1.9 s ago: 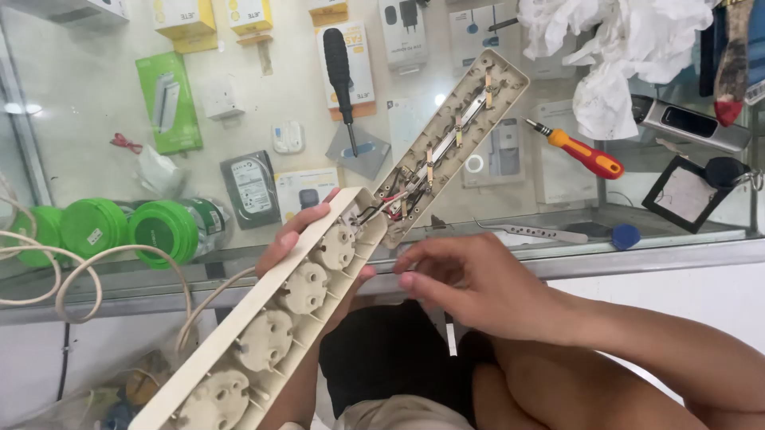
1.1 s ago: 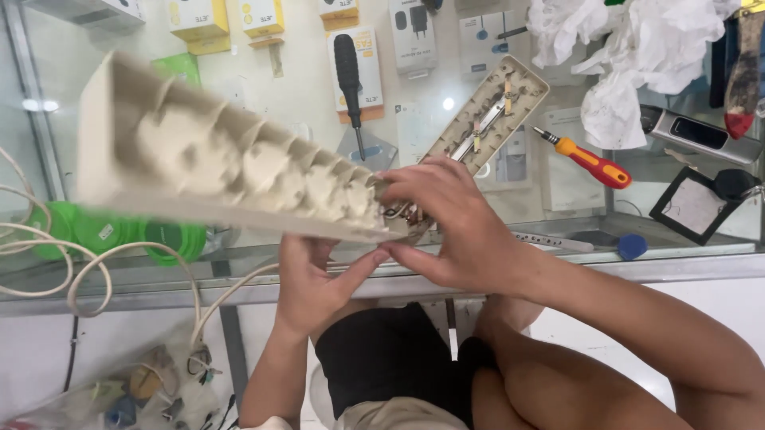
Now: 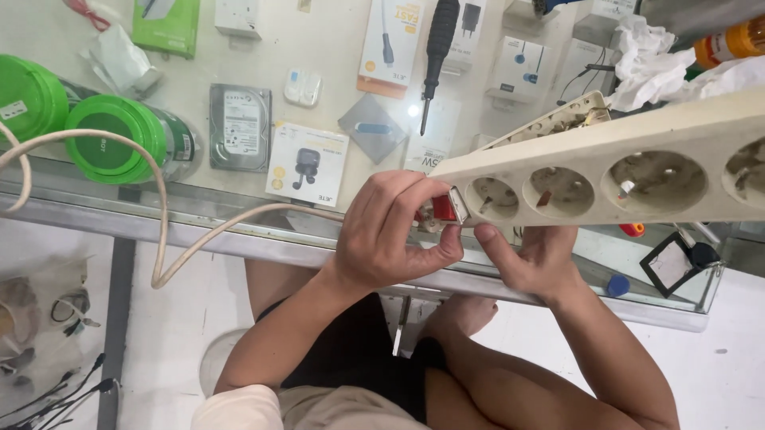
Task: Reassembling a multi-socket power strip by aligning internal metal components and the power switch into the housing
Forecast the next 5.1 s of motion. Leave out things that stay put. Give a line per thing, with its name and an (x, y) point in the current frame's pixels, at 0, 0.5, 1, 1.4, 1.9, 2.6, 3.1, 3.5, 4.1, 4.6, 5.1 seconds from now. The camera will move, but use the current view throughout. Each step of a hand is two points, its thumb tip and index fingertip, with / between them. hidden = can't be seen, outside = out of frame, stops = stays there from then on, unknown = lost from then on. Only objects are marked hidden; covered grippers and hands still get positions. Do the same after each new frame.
cream power strip socket cover: (604, 179) (578, 180) (601, 107) (565, 107) (525, 114) (506, 118) (561, 106) (477, 108) (537, 97) (517, 112) (509, 119)
power strip base with metal contacts and cord: (544, 129) (544, 129) (544, 129) (544, 129) (544, 129) (544, 129) (544, 129) (544, 129) (501, 203) (482, 198) (474, 196)
red rocker switch: (447, 207) (444, 214) (476, 213) hidden hidden hidden (443, 222) (408, 194) hidden hidden hidden
left hand: (454, 217)/(441, 187) (459, 222)/(436, 191) (457, 222)/(484, 189) (469, 218)/(486, 205) (457, 207)/(472, 223) (465, 222)/(468, 228) (471, 280)/(471, 132) (451, 214)/(456, 103) (442, 148)/(481, 120) (436, 124)/(464, 114) (432, 132)/(460, 121)
right hand: (487, 229)/(511, 183) (475, 224)/(511, 195) (517, 194)/(521, 180) (501, 199)/(509, 190) (484, 210)/(485, 190) (474, 214)/(475, 199) (471, 223)/(490, 201) (519, 217)/(535, 198) (508, 224)/(491, 173) (495, 188)/(500, 175) (506, 235)/(512, 180)

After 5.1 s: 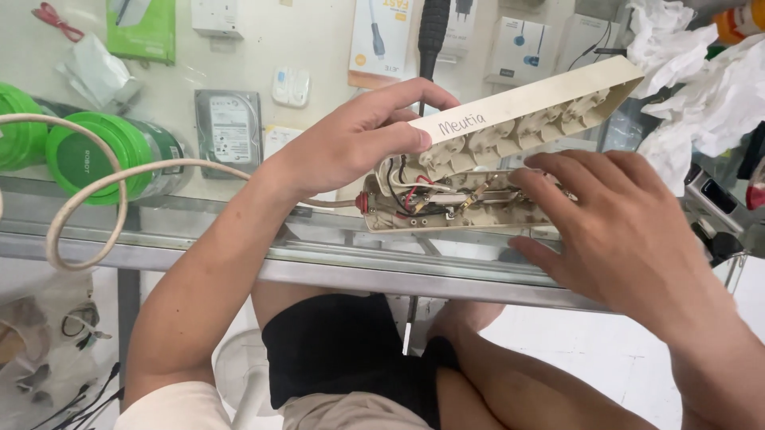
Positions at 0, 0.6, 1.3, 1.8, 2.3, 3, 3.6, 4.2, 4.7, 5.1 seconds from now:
cream power strip socket cover: (514, 117) (510, 121) (512, 120) (511, 125) (520, 123) (526, 114) (528, 118) (522, 115) (533, 113) (532, 115)
left hand: (428, 137)/(459, 121) (425, 144)/(454, 126) (422, 152)/(453, 126) (421, 155)/(446, 123) (422, 160)/(448, 124) (424, 152)/(447, 127) (430, 162)/(440, 136) (434, 162)/(440, 135) (423, 162)/(423, 143) (419, 167)/(416, 146)
right hand: (515, 238)/(519, 181) (534, 223)/(515, 192) (533, 212)/(545, 182) (545, 188)/(557, 178) (436, 171)/(439, 126) (420, 172)/(417, 147) (422, 161)/(417, 146) (425, 197)/(406, 149) (406, 165)/(414, 149) (406, 161)/(407, 155)

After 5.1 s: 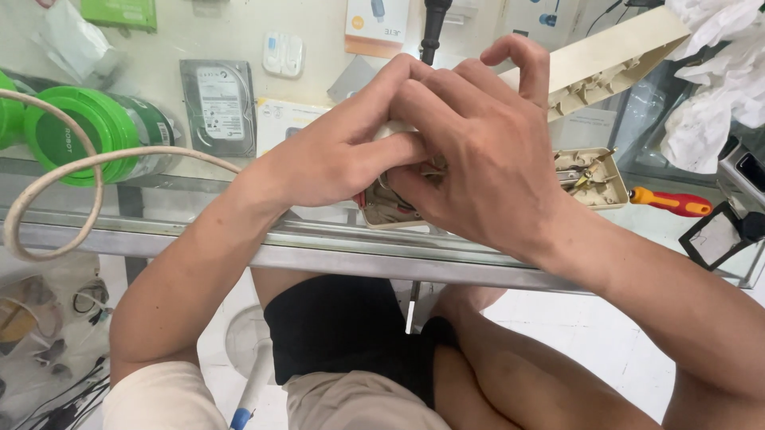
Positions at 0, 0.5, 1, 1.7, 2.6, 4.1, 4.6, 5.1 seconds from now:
cream power strip socket cover: (556, 79) (571, 69) (556, 89) (544, 125) (548, 105) (517, 98) (504, 101) (510, 106)
red rocker switch: hidden hidden (381, 113) (394, 130) (398, 97) hidden hidden hidden
left hand: (421, 143)/(418, 119) (438, 157)/(432, 115) (435, 178)/(393, 102) (425, 207)/(404, 114) (376, 164)/(390, 103) (365, 110)/(405, 69) (359, 112)/(403, 78) (374, 123)/(402, 81)
right hand: (406, 136)/(408, 129) (411, 142)/(417, 122) (412, 165)/(393, 108) (437, 194)/(424, 134) (438, 150)/(426, 107) (466, 108)/(444, 76) (457, 108)/(446, 67) (467, 109)/(452, 76)

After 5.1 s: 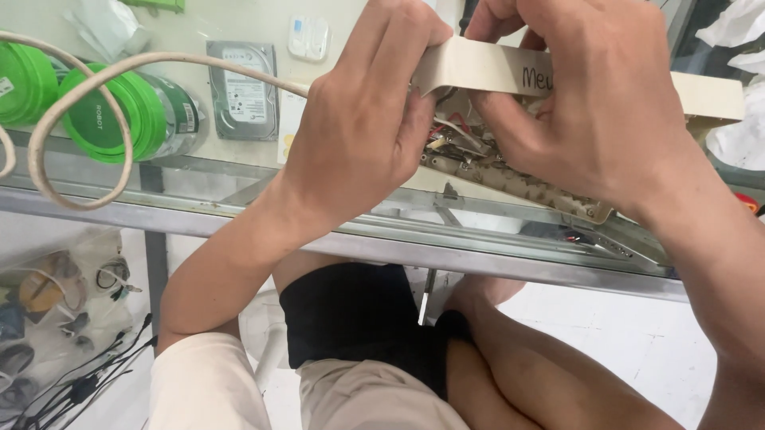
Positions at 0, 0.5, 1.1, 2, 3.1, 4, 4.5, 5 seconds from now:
cream power strip socket cover: (550, 76) (542, 78) (539, 80) (533, 72) (561, 97) (565, 111) (552, 93) (571, 98)
red rocker switch: hidden hidden hidden (449, 37) (439, 42) (427, 105) (416, 109) (416, 111)
left hand: (403, 94)/(438, 46) (409, 93)/(436, 53) (408, 94)/(431, 55) (409, 104)/(428, 44) (445, 43)/(445, 9) (412, 112)/(465, 42) (379, 116)/(446, 51) (398, 113)/(445, 73)
right hand: (501, 82)/(488, 45) (496, 82)/(486, 45) (495, 85)/(481, 41) (483, 63)/(473, 45) (495, 113)/(515, 67) (528, 180)/(506, 132) (457, 149)/(474, 94) (502, 140)/(507, 111)

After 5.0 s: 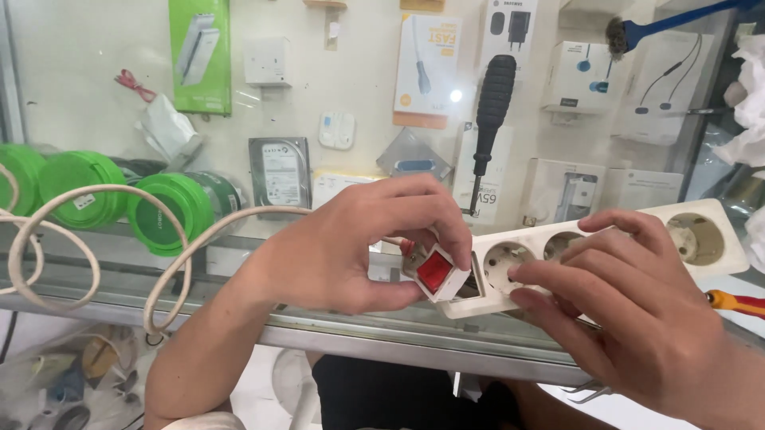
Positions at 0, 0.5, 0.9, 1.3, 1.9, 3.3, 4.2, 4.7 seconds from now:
cream power strip socket cover: (586, 253) (588, 251) (595, 249) (594, 250) (597, 262) (570, 246) (570, 246) (564, 241)
red rocker switch: (439, 274) (437, 272) (437, 266) (444, 265) (459, 285) (444, 253) (444, 253) (456, 227)
left hand: (422, 286)/(463, 266) (425, 281)/(462, 262) (430, 277)/(464, 258) (444, 285)/(468, 240) (457, 295)/(453, 279) (533, 77)/outside (419, 169)/(448, 146) (400, 267)/(409, 221)
right hand: (521, 297)/(523, 274) (518, 291)/(528, 268) (501, 299)/(513, 267) (497, 283)/(496, 247) (457, 316)/(472, 270) unknown

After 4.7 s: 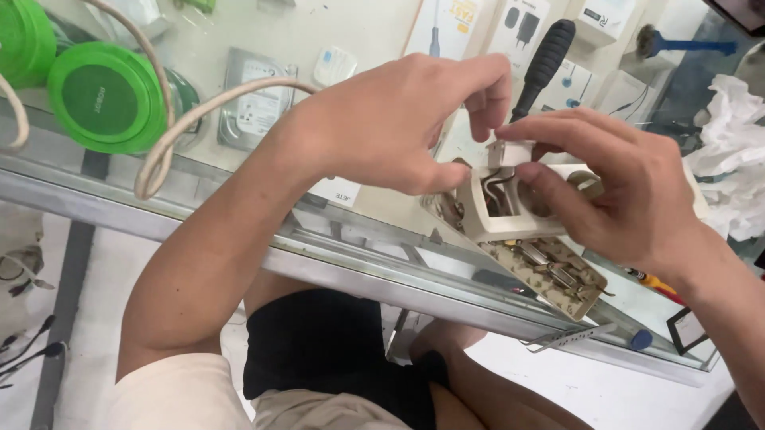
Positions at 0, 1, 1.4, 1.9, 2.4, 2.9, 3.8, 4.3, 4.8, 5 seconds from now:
cream power strip socket cover: (574, 197) (558, 206) (563, 205) (561, 192) (586, 188) (599, 183) (597, 177) (589, 179) (582, 180) (569, 184)
red rocker switch: (510, 153) (506, 152) (507, 153) (511, 150) (512, 169) (510, 184) (516, 181) (518, 188) (509, 188) (502, 188)
left hand: (458, 176)/(486, 128) (477, 154)/(481, 127) (490, 160)/(484, 137) (495, 150)/(492, 142) (489, 190)/(500, 151) (503, 225)/(508, 167) (514, 227)/(516, 138) (519, 227)/(514, 133) (502, 234)/(506, 163) (497, 222)/(506, 165)
right hand: (520, 167)/(507, 136) (517, 165)/(506, 128) (522, 162)/(506, 135) (521, 159)/(517, 130) (515, 202)/(530, 161) (516, 214)/(525, 172) (523, 208)/(526, 164) (523, 210)/(527, 167) (503, 222)/(520, 173) (496, 258)/(521, 145)

